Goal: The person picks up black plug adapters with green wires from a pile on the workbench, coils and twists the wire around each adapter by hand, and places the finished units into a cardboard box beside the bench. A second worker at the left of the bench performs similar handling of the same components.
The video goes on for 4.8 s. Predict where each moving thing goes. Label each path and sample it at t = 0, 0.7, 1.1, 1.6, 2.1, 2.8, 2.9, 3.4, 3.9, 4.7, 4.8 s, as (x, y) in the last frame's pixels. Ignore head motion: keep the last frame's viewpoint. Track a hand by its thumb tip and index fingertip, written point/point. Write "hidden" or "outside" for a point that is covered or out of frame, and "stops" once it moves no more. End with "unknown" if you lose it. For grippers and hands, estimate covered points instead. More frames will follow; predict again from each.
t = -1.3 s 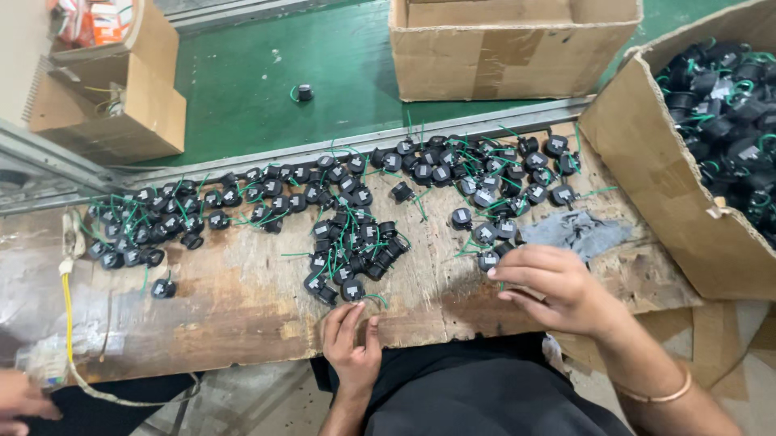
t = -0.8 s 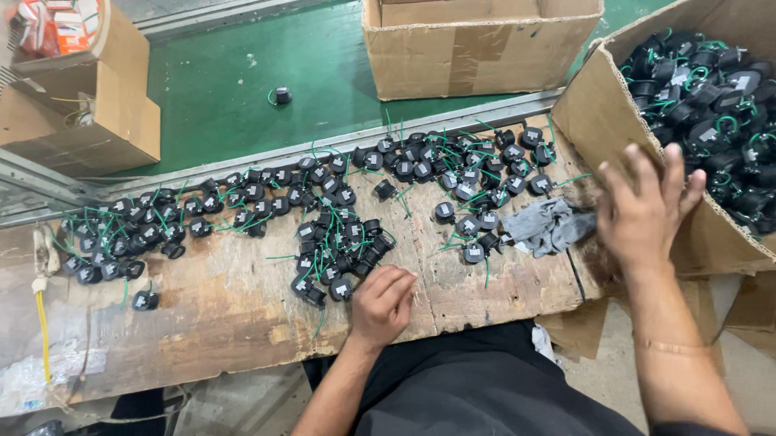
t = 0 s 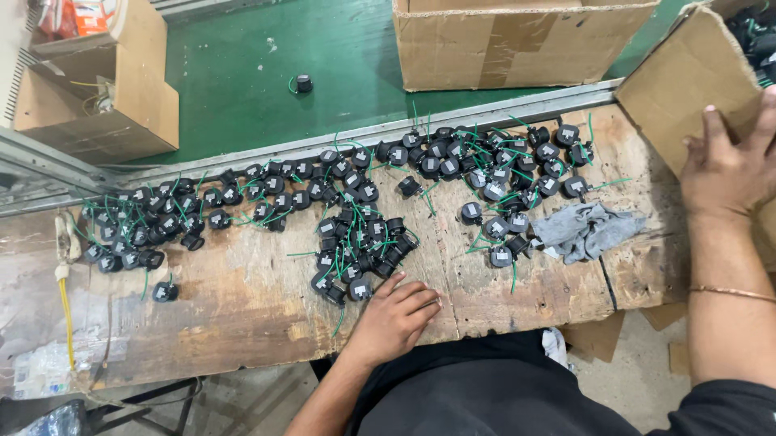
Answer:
empty taped cardboard box: (519, 41) (519, 41) (532, 31) (704, 97) (728, 151) (664, 159) stops
bunch of black adapters with green wires: (358, 252) (358, 252) (358, 252) (358, 252) (358, 252) (358, 252) (364, 253) (424, 235) stops
bunch of black adapters with green wires: (267, 194) (267, 194) (267, 194) (267, 194) (267, 194) (267, 194) (267, 194) (267, 194) (267, 194) (313, 236) (295, 239)
left hand: (427, 320)/(438, 306) (451, 281)/(456, 268) (459, 302)/(458, 289) (447, 310)/(447, 299) (442, 330)/(443, 320) (379, 337)/(348, 310) (392, 329)/(353, 294) (436, 305)/(411, 256) (229, 193)/(180, 168) (297, 250)/(274, 211) (185, 227)/(155, 205)

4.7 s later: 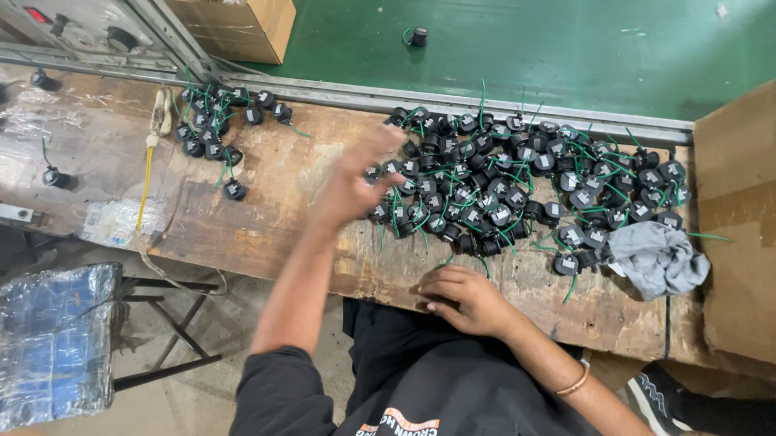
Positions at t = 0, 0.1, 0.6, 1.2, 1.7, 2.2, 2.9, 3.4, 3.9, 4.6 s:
bunch of black adapters with green wires: (216, 121) (216, 121) (226, 115) (362, 145) (366, 153) stops
black plug adapter with green wire: hidden hidden hidden hidden hidden hidden (580, 215) (559, 216) (569, 158) hidden
black plug adapter with green wire: hidden hidden hidden hidden hidden hidden hidden hidden (515, 215) (547, 190)
left hand: (399, 176)/(396, 131) (307, 120)/(293, 89) (228, 50)/(212, 48) (376, 123)/(375, 108) (385, 219)/(387, 199) (452, 283)/(460, 273) (572, 220)/(584, 210) (531, 215)/(524, 192) (508, 203)/(505, 196) (530, 180)/(536, 168)
right hand: (430, 308)/(423, 293) (429, 302)/(423, 288) (415, 287)/(411, 272) (399, 304)/(395, 288) (424, 306)/(420, 295) (532, 309)/(526, 296) (543, 223)/(559, 198) (535, 219)/(554, 187) (548, 164)/(551, 140) (535, 206)/(536, 182)

